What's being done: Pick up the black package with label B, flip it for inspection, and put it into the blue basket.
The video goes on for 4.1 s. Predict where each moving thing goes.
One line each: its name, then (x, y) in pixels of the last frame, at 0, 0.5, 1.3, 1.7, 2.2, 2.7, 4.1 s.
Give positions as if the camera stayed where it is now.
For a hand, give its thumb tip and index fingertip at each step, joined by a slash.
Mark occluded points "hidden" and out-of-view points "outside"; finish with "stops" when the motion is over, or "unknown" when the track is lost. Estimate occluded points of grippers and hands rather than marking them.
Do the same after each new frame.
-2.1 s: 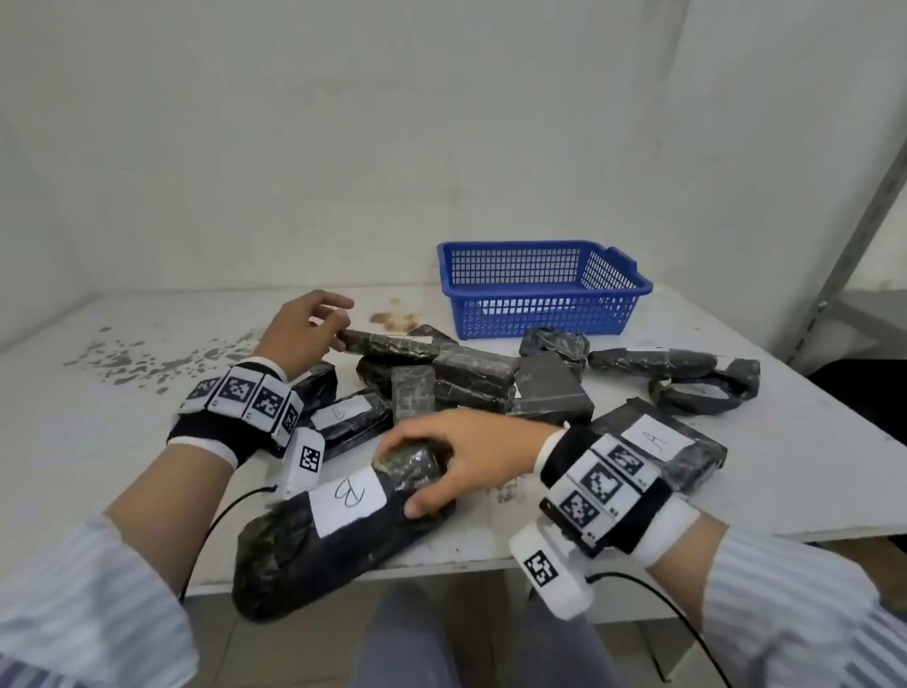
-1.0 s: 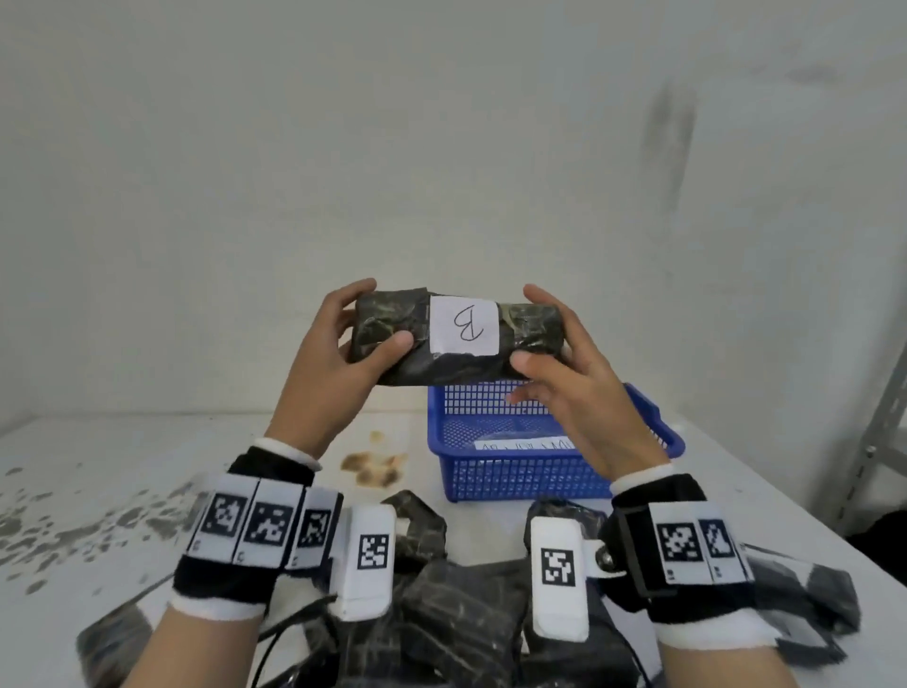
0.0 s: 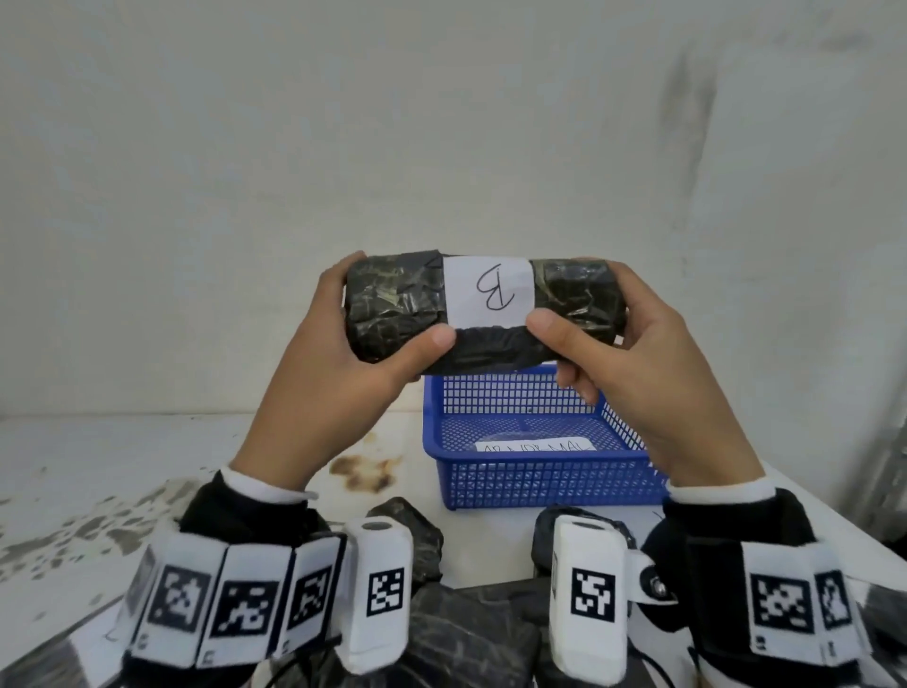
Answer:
left hand: (448, 328)/(383, 251) (461, 323)/(387, 251) (456, 303)/(383, 273) (454, 308)/(405, 280) (406, 269)/(417, 283) (437, 299)/(398, 263) (425, 286)/(407, 290)
right hand: (536, 310)/(552, 275) (510, 313)/(549, 271) (520, 292)/(539, 283) (576, 267)/(543, 277) (559, 274)/(545, 285) (539, 309)/(556, 251) (552, 285)/(542, 274)

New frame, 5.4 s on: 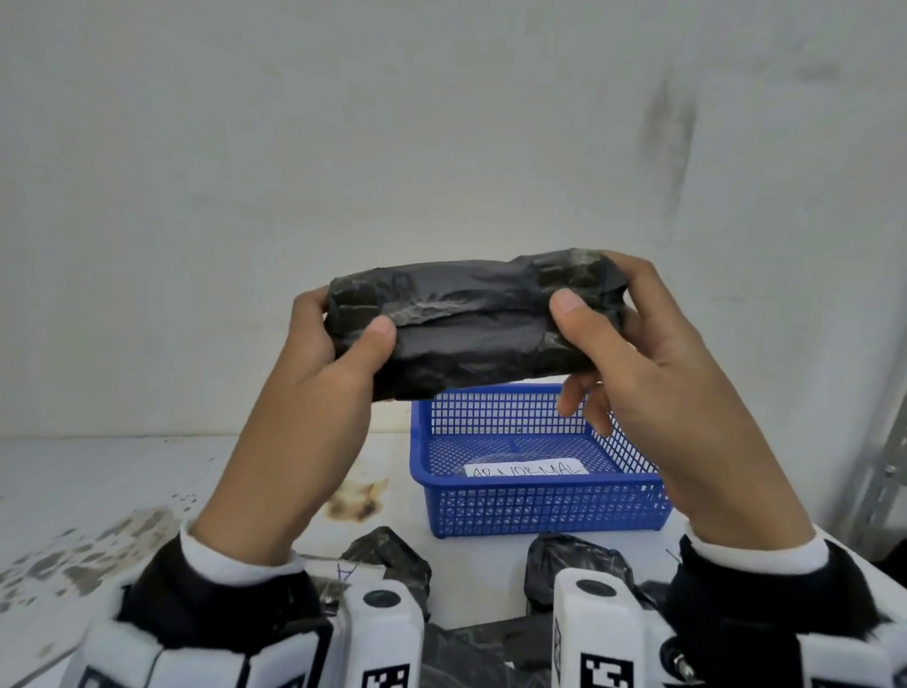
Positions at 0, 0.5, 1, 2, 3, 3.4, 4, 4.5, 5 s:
left hand: (390, 311)/(383, 281) (401, 303)/(373, 263) (454, 331)/(383, 275) (386, 274)/(404, 315) (419, 291)/(404, 297) (448, 330)/(388, 279) (453, 330)/(379, 262) (459, 301)/(360, 247) (371, 288)/(380, 269)
right hand: (556, 295)/(557, 271) (540, 299)/(542, 284) (496, 346)/(538, 291) (561, 283)/(550, 266) (545, 301)/(550, 254) (513, 338)/(546, 249) (511, 331)/(563, 234) (544, 304)/(566, 226) (584, 272)/(557, 288)

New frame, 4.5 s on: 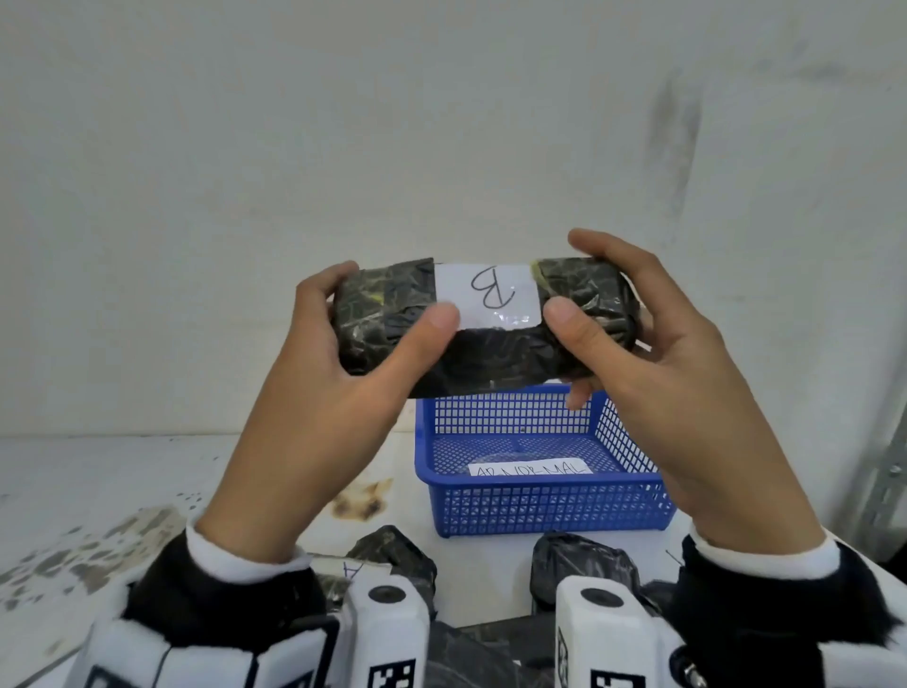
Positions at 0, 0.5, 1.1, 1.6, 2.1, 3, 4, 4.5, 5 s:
long black package with label B: (485, 323) (480, 321) (484, 331) (477, 329) (479, 320) (480, 337) (471, 342) (464, 343) (449, 326)
left hand: (470, 299)/(369, 246) (381, 286)/(388, 268) (411, 287)/(394, 273) (452, 309)/(390, 280) (461, 303)/(396, 280) (443, 311)/(407, 297) (474, 344)/(463, 279) (470, 319)/(461, 303) (430, 330)/(418, 316)
right hand: (553, 302)/(575, 225) (593, 270)/(565, 286) (552, 294)/(549, 285) (531, 308)/(542, 301) (536, 305)/(580, 231) (537, 314)/(543, 317) (492, 324)/(483, 296) (484, 364)/(484, 327) (456, 373)/(478, 349)

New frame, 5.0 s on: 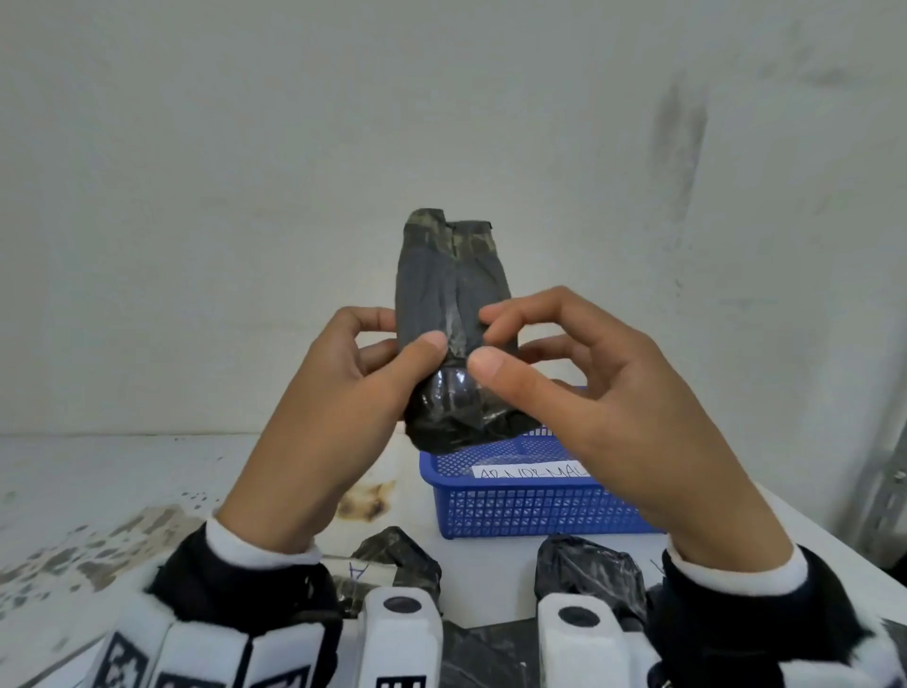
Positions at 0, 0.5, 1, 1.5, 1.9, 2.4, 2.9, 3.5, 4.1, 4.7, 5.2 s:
long black package with label B: (459, 329) (462, 321) (466, 345) (475, 366) (484, 369) (479, 333) (493, 360) (465, 328) (486, 327) (482, 352) (486, 367)
left hand: (439, 333)/(427, 319) (461, 342)/(452, 288) (465, 328)/(458, 307) (469, 318)/(478, 317) (462, 324)/(456, 302) (467, 319)/(507, 295) (481, 306)/(497, 351) (469, 348)/(441, 300) (483, 356)/(454, 295) (484, 323)/(462, 287) (484, 310)/(472, 292)
right hand: (467, 375)/(489, 353) (483, 365)/(509, 278) (484, 342)/(496, 278) (492, 342)/(498, 284) (489, 343)/(495, 278) (499, 341)/(507, 292) (495, 353)/(515, 323) (459, 378)/(501, 256) (495, 338)/(524, 296) (488, 331)/(480, 312) (509, 320)/(492, 276)

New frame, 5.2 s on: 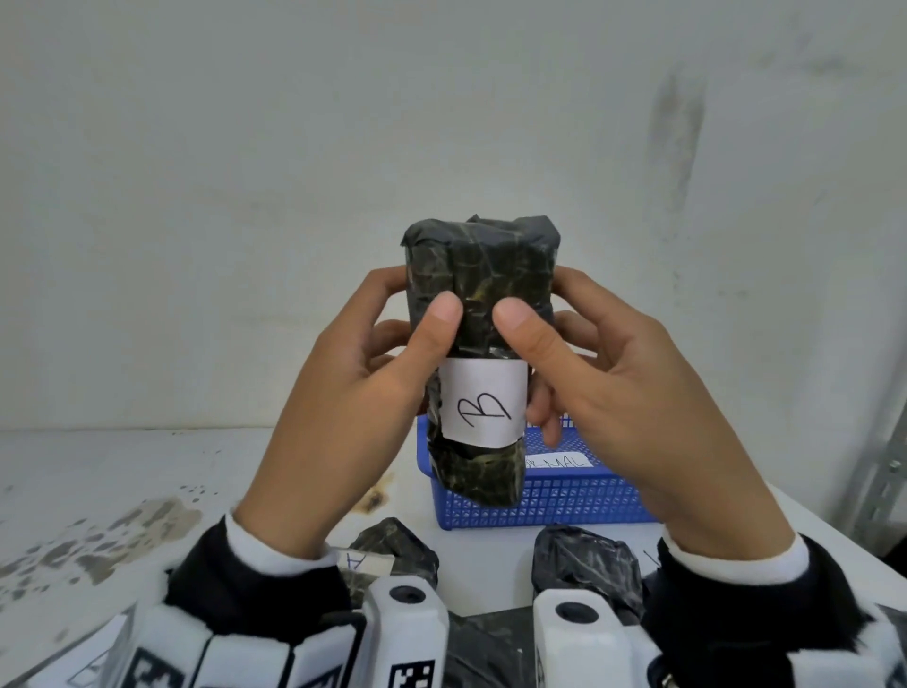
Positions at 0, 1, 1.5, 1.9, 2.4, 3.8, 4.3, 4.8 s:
long black package with label B: (480, 355) (474, 326) (509, 311) (499, 286) (469, 300) (473, 310) (470, 335) (588, 419)
left hand: (477, 296)/(466, 280) (448, 307)/(484, 306) (445, 256)/(475, 274) (462, 307)/(381, 254) (407, 291)/(362, 245) (452, 280)/(364, 254) (431, 307)/(386, 288) (441, 410)/(409, 394)
right hand: (503, 306)/(487, 264) (497, 309)/(488, 286) (546, 275)/(547, 298) (638, 240)/(617, 177) (545, 294)/(574, 215) (531, 296)/(562, 239) (573, 303)/(568, 252) (643, 381)/(638, 367)

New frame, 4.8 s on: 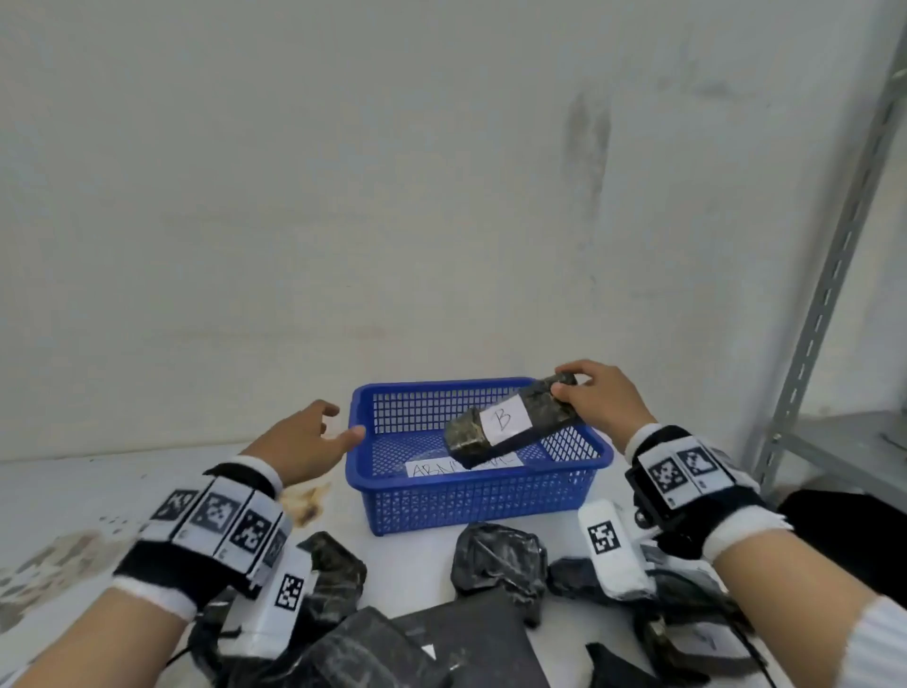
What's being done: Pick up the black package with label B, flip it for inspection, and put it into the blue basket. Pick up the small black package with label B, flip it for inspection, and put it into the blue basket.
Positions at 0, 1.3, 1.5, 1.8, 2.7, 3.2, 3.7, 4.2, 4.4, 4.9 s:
long black package with label B: (512, 420) (494, 465) (484, 465) stops
small black package with label B: (368, 655) (368, 655) (368, 655) (368, 655) (342, 427) (291, 379) (329, 388) (336, 397) stops
left hand: (365, 426)/(336, 410) (404, 485)/(370, 447) (402, 477)/(381, 434) (320, 400)/(323, 425) (337, 430)/(351, 426) (256, 410)/(301, 370) (294, 419)/(308, 365) (320, 406)/(317, 354) (345, 414)/(311, 356) (325, 419)/(324, 368)
right hand: (553, 386)/(550, 373) (551, 451)/(565, 444) (563, 420)/(562, 427) (465, 512)/(467, 525) (347, 482)/(305, 378) (333, 402)/(335, 324) (358, 414)/(355, 354) (364, 400)/(357, 358) (371, 401)/(363, 355) (372, 399)/(366, 356)

